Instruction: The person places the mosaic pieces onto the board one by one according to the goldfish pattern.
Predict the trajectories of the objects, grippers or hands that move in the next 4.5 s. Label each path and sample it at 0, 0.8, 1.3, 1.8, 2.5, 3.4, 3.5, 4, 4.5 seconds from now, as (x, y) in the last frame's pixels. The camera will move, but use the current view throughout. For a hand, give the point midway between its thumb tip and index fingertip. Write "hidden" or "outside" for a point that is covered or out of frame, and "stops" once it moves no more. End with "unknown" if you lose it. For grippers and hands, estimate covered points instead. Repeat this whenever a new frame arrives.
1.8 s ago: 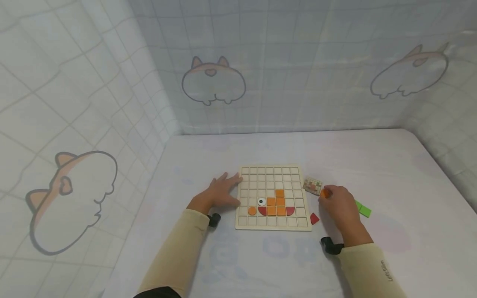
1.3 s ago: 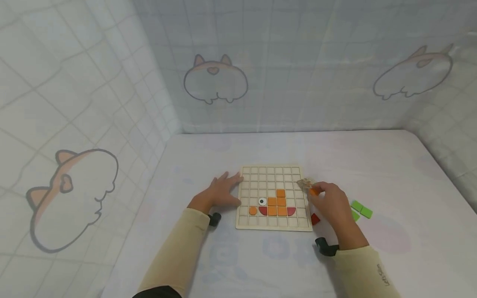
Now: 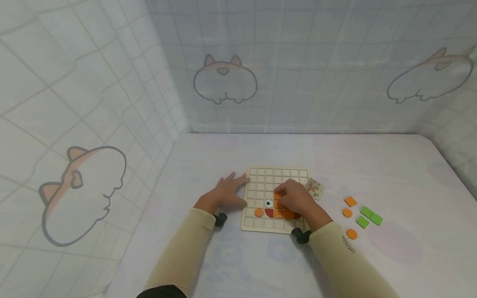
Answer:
orange square tile: (350, 201) (350, 201) (350, 200) (347, 199) (289, 193) (268, 196) stops
small pattern card: (315, 188) (315, 188) (315, 188) (315, 188) (315, 188) (315, 188) (315, 188) (321, 185) (326, 186)
right hand: (272, 198) (310, 189) (346, 201) (342, 201) (280, 194) (261, 199) (262, 200) (298, 193) (312, 198)

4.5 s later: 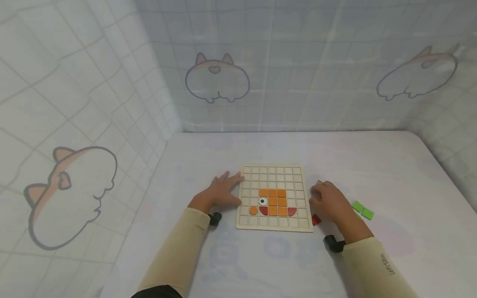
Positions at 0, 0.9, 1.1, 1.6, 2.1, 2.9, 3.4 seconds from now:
green square tile: (354, 216) (352, 216) (352, 215) (342, 207) (295, 189) (289, 185) (290, 185)
right hand: (305, 195) (348, 216) (347, 220) (334, 211) (289, 191) (289, 183) (309, 185)

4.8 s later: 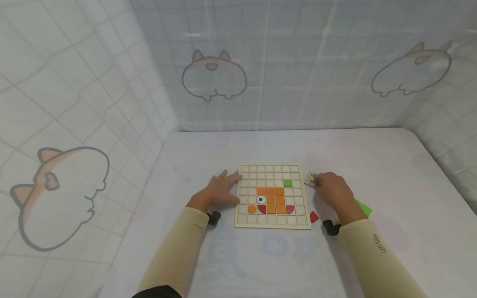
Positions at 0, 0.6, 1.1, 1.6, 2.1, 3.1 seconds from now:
right hand: (312, 185) (310, 187) (319, 187) (312, 188) (315, 183) (356, 203)

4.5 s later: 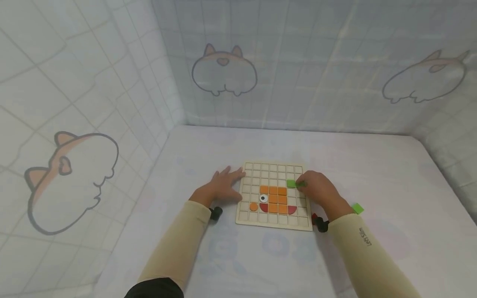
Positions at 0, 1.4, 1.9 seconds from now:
green square tile: (357, 208) (357, 207) (344, 195)
right hand: (293, 188) (351, 210) (336, 197)

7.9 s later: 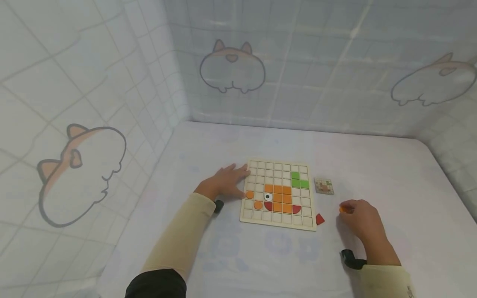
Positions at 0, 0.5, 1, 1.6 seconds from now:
orange round tile: (343, 209) (322, 199) (264, 186) (250, 180)
right hand: (337, 213) (313, 201) (255, 189) (244, 185)

